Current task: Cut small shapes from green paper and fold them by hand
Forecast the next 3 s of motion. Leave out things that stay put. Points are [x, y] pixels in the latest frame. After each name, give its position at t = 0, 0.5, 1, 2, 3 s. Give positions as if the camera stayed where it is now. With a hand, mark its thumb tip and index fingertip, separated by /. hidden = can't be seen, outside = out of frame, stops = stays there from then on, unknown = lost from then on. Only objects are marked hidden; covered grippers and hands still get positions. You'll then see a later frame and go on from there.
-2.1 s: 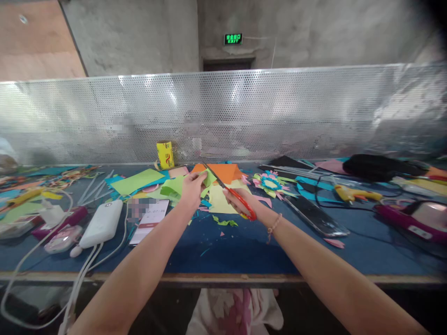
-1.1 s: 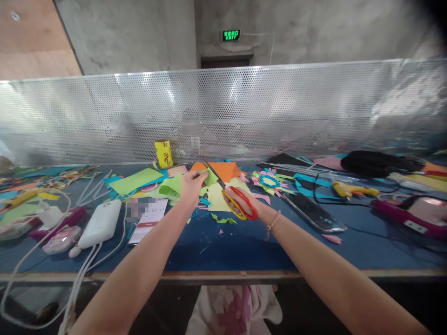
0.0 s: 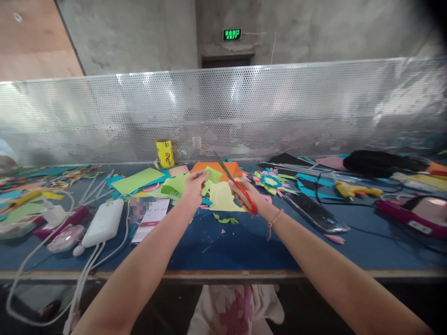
small green paper piece: [213, 175] [208, 167] [204, 170] [207, 170] [210, 169]
left hand: [212, 172]/[207, 173] [209, 170]/[203, 170] [205, 170]/[203, 167] [208, 172]/[208, 162] [209, 169]/[205, 166]

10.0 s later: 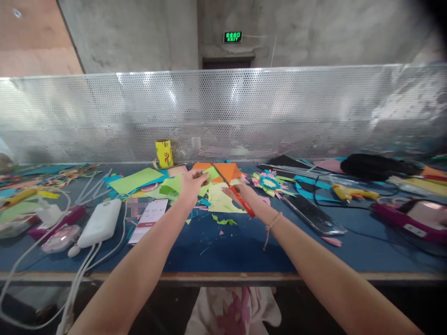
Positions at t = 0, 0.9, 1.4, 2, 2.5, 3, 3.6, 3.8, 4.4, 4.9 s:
small green paper piece: [211, 173] [224, 185] stops
left hand: [211, 173]/[208, 172] [221, 186]/[218, 183] [222, 188]/[219, 185] [225, 186]/[220, 182] [227, 189]/[222, 185] [227, 191]/[223, 186] [227, 188]/[223, 188] [225, 186]/[220, 187] [227, 189]/[224, 191] [226, 188]/[225, 188]

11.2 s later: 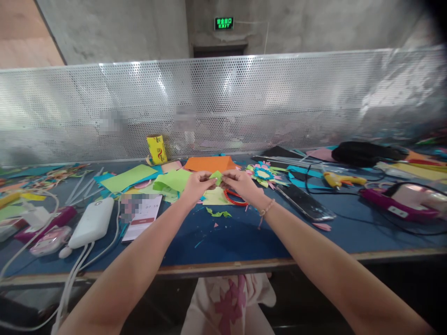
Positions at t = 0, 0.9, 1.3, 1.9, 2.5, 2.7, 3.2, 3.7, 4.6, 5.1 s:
right hand: [220, 178]/[217, 178] [224, 179]/[218, 171] [224, 179]/[213, 177] [225, 179]/[213, 176] [224, 179]/[214, 174] [225, 173]/[219, 169] [220, 179]/[220, 180] [219, 180]/[218, 181] stops

